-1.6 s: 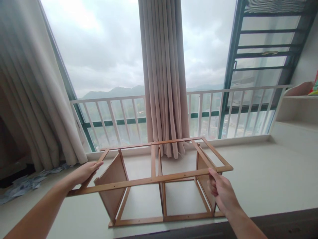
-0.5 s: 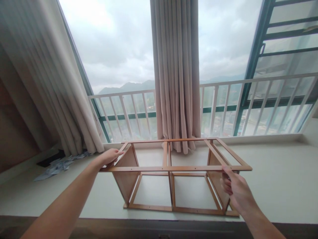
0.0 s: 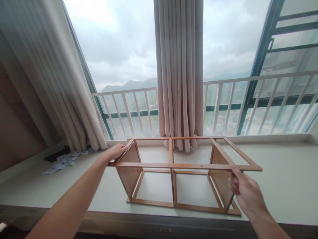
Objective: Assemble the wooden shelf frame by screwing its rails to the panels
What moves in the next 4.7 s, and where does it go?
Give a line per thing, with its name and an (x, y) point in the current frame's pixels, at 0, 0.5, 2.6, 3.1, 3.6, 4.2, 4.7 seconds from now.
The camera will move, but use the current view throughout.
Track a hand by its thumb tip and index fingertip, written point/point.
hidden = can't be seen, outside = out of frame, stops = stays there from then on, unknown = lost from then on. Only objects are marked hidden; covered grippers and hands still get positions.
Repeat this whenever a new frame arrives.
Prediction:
small metal screw: hidden hidden hidden hidden (180, 198) (202, 206) (184, 160)

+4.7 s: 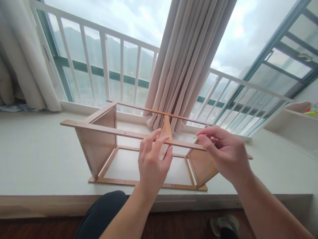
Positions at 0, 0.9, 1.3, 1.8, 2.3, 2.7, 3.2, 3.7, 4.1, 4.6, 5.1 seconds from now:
small metal screw: (196, 137) (179, 141) (179, 141) (180, 142) (178, 142) (172, 141) stops
left hand: (169, 147)/(170, 140) (166, 155)/(167, 154) (166, 145)/(161, 137) (168, 145)/(163, 140) (167, 146)/(163, 139) (171, 146)/(168, 141) (171, 145)/(170, 142) (171, 146)/(170, 142) (171, 146)/(169, 143) (166, 148)/(163, 149) (163, 147)/(162, 149)
right hand: (200, 138)/(198, 139) (185, 141)/(185, 143) (183, 141)/(183, 143) (184, 142)/(184, 144) (182, 141)/(182, 143) (176, 141)/(173, 142) (174, 143)/(170, 144) (176, 144)/(170, 144) (177, 144)/(168, 142) (177, 145)/(169, 140) (180, 146)/(173, 138)

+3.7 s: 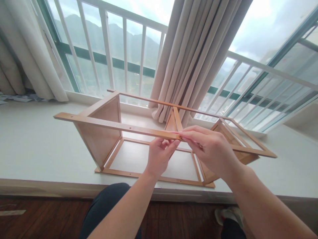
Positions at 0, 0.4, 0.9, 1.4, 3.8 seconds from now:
left hand: (180, 141)/(178, 136) (180, 141)/(177, 137) (174, 143)/(170, 144) (169, 141)/(168, 143) (195, 235)/(195, 228)
right hand: (186, 139)/(178, 139) (187, 140)/(176, 137) (187, 140)/(178, 134) (191, 142)/(182, 132) unknown

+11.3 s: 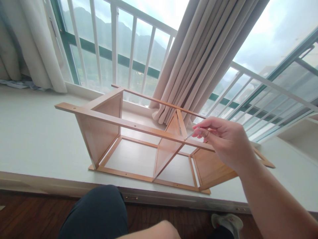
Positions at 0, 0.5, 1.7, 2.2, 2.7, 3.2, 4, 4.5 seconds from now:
right hand: (195, 129)/(194, 131) (194, 129)/(195, 132) (192, 131)/(196, 136) (190, 133)/(197, 137) (191, 131)/(198, 138) (193, 130)/(193, 133) (192, 132)/(189, 135) (191, 133)/(192, 136)

